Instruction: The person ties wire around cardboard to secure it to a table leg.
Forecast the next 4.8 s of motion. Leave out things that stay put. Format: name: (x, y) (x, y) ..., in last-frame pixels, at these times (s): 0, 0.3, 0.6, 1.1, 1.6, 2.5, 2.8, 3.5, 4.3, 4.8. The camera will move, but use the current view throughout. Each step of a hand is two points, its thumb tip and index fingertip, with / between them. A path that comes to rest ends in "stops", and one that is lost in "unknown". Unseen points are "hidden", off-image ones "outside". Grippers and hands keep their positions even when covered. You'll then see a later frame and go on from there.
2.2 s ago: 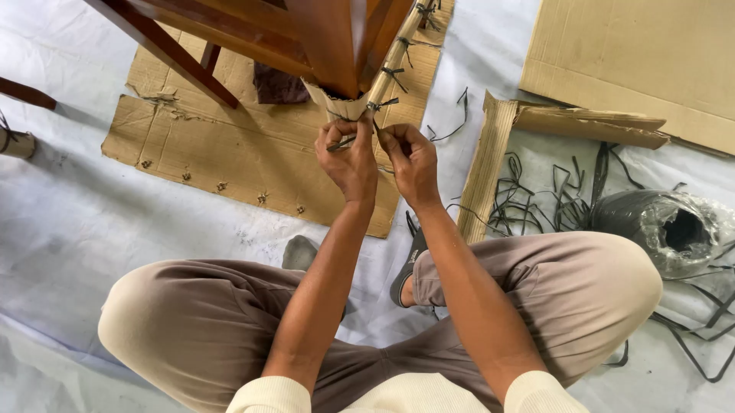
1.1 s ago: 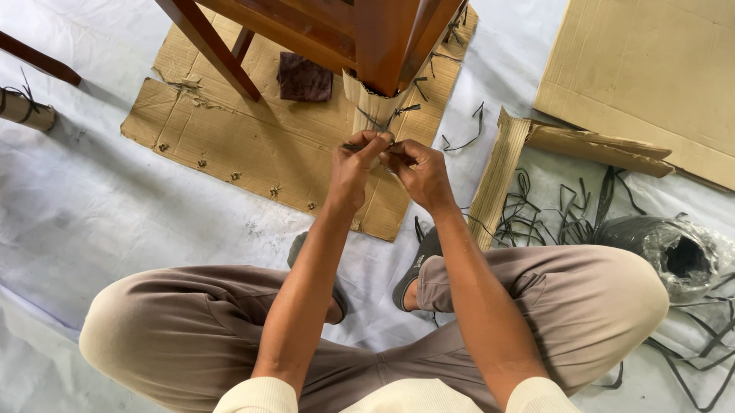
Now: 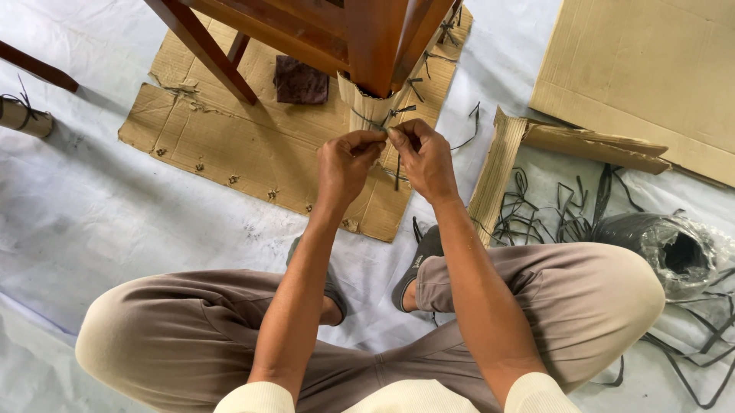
black plastic tie string: (382, 126) (382, 127) (381, 126) (379, 126) (367, 124) (370, 123) (373, 127) (373, 118) stops
left hand: (382, 144)/(383, 135) (377, 138)/(375, 138) (379, 146)/(376, 141) (379, 156)/(378, 154) (353, 124)/(362, 127) (371, 140)/(372, 127) (368, 135)/(363, 129) (370, 145)/(366, 142) (374, 141)/(371, 136) (364, 125)/(363, 124)
right hand: (390, 130)/(393, 138) (394, 131)/(397, 144) (397, 135)/(396, 137) (394, 140)/(387, 129) (380, 132)/(386, 126) (382, 135)/(382, 129) (389, 127)/(392, 118) (397, 101)/(394, 95) (385, 135)/(380, 123) (383, 134)/(381, 123)

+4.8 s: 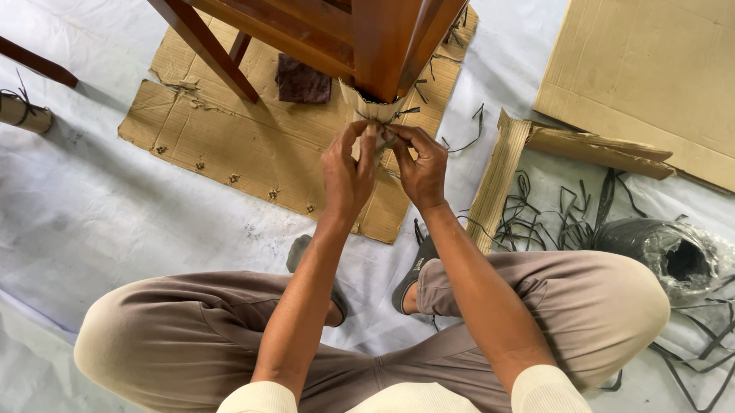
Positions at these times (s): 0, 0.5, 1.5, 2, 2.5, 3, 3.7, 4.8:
left hand: (371, 128)/(370, 126) (378, 134)/(374, 130) (379, 136)/(375, 128) (382, 139)/(382, 128) (380, 139)/(377, 129) (376, 138)/(372, 130) (388, 140)/(381, 138) (438, 220)/(436, 215)
right hand: (390, 136)/(388, 125) (391, 137)/(386, 134) (391, 139)/(387, 131) (396, 139)/(392, 133) (392, 141)/(392, 136) (394, 138)/(394, 139) (389, 156)/(387, 156) (514, 208)/(509, 208)

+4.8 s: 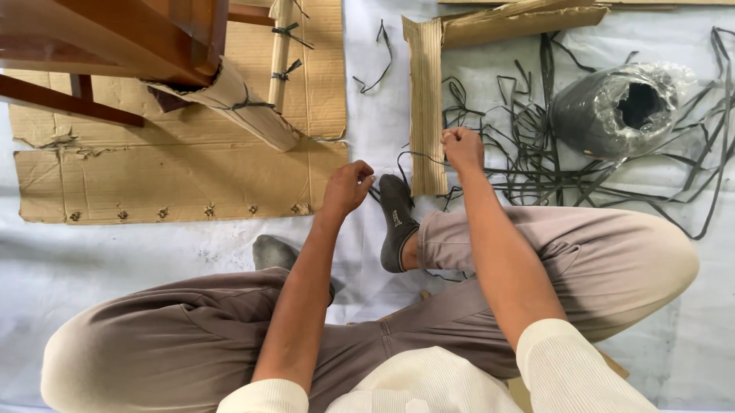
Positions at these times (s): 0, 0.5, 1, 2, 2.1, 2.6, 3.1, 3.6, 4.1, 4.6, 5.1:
black plastic tie string: hidden hidden hidden (352, 156) (347, 153) (409, 95) (350, 136) (349, 113) (293, 123) (271, 106) (267, 123)
black plastic tie string: (378, 194) (378, 194) (378, 194) (359, 172) (358, 171) (343, 172) (336, 180) (320, 141) stops
left hand: (373, 177)/(369, 173) (372, 176)/(369, 172) (372, 174)/(369, 171) (343, 144)/(345, 144) (340, 143)/(342, 144) (326, 141)/(331, 140) (338, 134)/(348, 128) (247, 145)/(257, 148) (209, 126)/(184, 96) (212, 129)/(211, 130) (244, 143)/(240, 136)
right hand: (446, 134)/(442, 134) (444, 151)/(445, 150) (451, 145)/(451, 145) (355, 156)/(353, 146) (352, 159)/(351, 150) (410, 97)/(408, 83) (354, 142)/(350, 135) (348, 104)/(354, 120) (268, 104)/(274, 110) (268, 99)/(273, 110) (279, 127)/(283, 137)

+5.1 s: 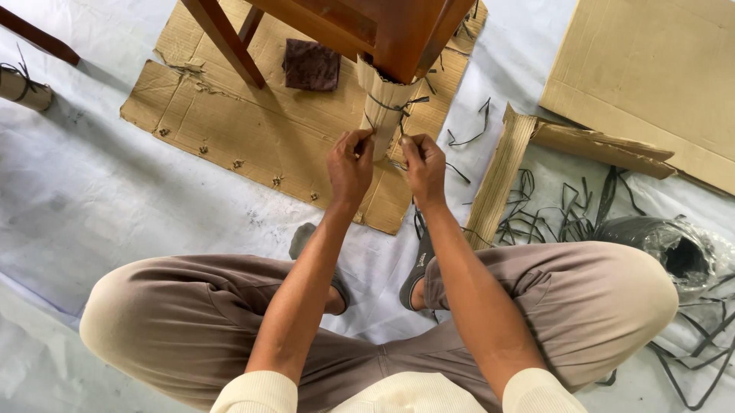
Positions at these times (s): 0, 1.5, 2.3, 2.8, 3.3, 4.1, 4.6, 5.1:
black plastic tie string: (397, 131) (383, 137) (385, 140) (378, 137) (377, 135) (381, 136) (387, 137) (393, 127)
left hand: (371, 138)/(370, 132) (399, 160)/(391, 159) (383, 153)/(380, 148) (379, 140)/(372, 141) (371, 131)/(377, 136) (375, 147)/(375, 135) (383, 142)/(377, 143) (377, 134)/(370, 138)
right hand: (405, 138)/(401, 148) (389, 143)/(389, 141) (391, 142)/(395, 151) (388, 150)/(387, 141) (386, 139)/(390, 143) (388, 143)/(388, 140) (397, 137)/(404, 138) (414, 124)/(424, 130)

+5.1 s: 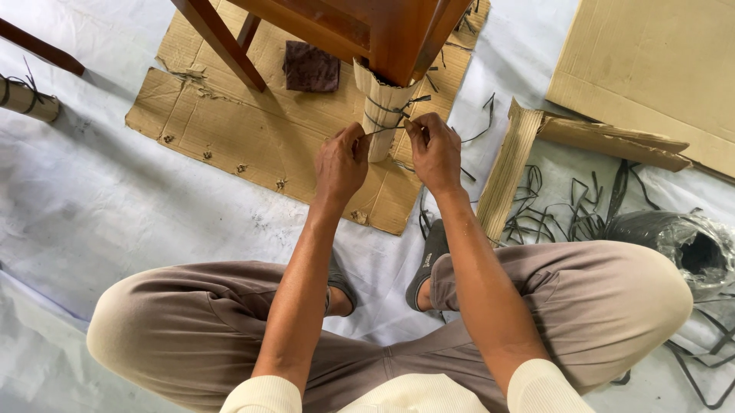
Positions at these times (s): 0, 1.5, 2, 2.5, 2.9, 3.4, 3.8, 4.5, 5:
left hand: (369, 135)/(362, 139) (362, 152)/(371, 141) (372, 153)/(373, 148) (362, 123)/(366, 132) (367, 137)/(367, 137) (370, 135)/(368, 138) (370, 135)/(368, 136) (373, 140)/(372, 133) (374, 142)/(374, 134)
right hand: (406, 123)/(417, 128) (407, 140)/(398, 133) (387, 149)/(376, 134) (380, 143)/(380, 136) (380, 148)/(380, 140) (383, 138)/(384, 138) stops

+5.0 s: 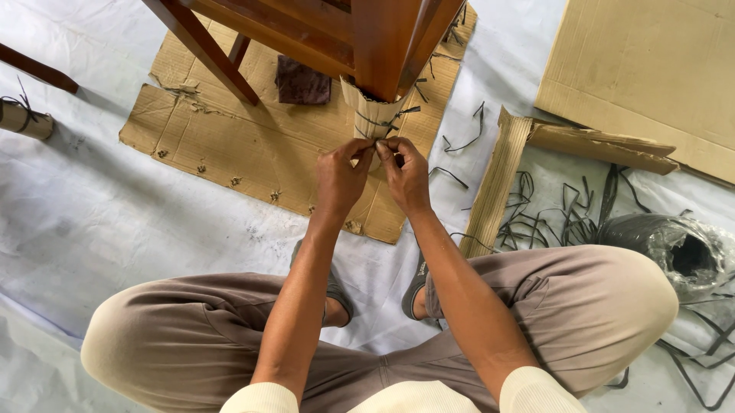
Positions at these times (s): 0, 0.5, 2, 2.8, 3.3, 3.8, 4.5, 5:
left hand: (370, 148)/(370, 141) (360, 142)/(361, 133) (369, 150)/(367, 146) (374, 161)/(367, 162) (367, 165)/(362, 164) (371, 178)/(364, 178) (398, 207)/(395, 206) (397, 214)/(395, 213)
right hand: (379, 146)/(379, 146) (385, 150)/(389, 153) (372, 177)/(374, 181) (370, 186)/(372, 181) (368, 192)/(373, 189) (373, 197)/(374, 195) (432, 196)/(433, 193) (420, 223)/(423, 198)

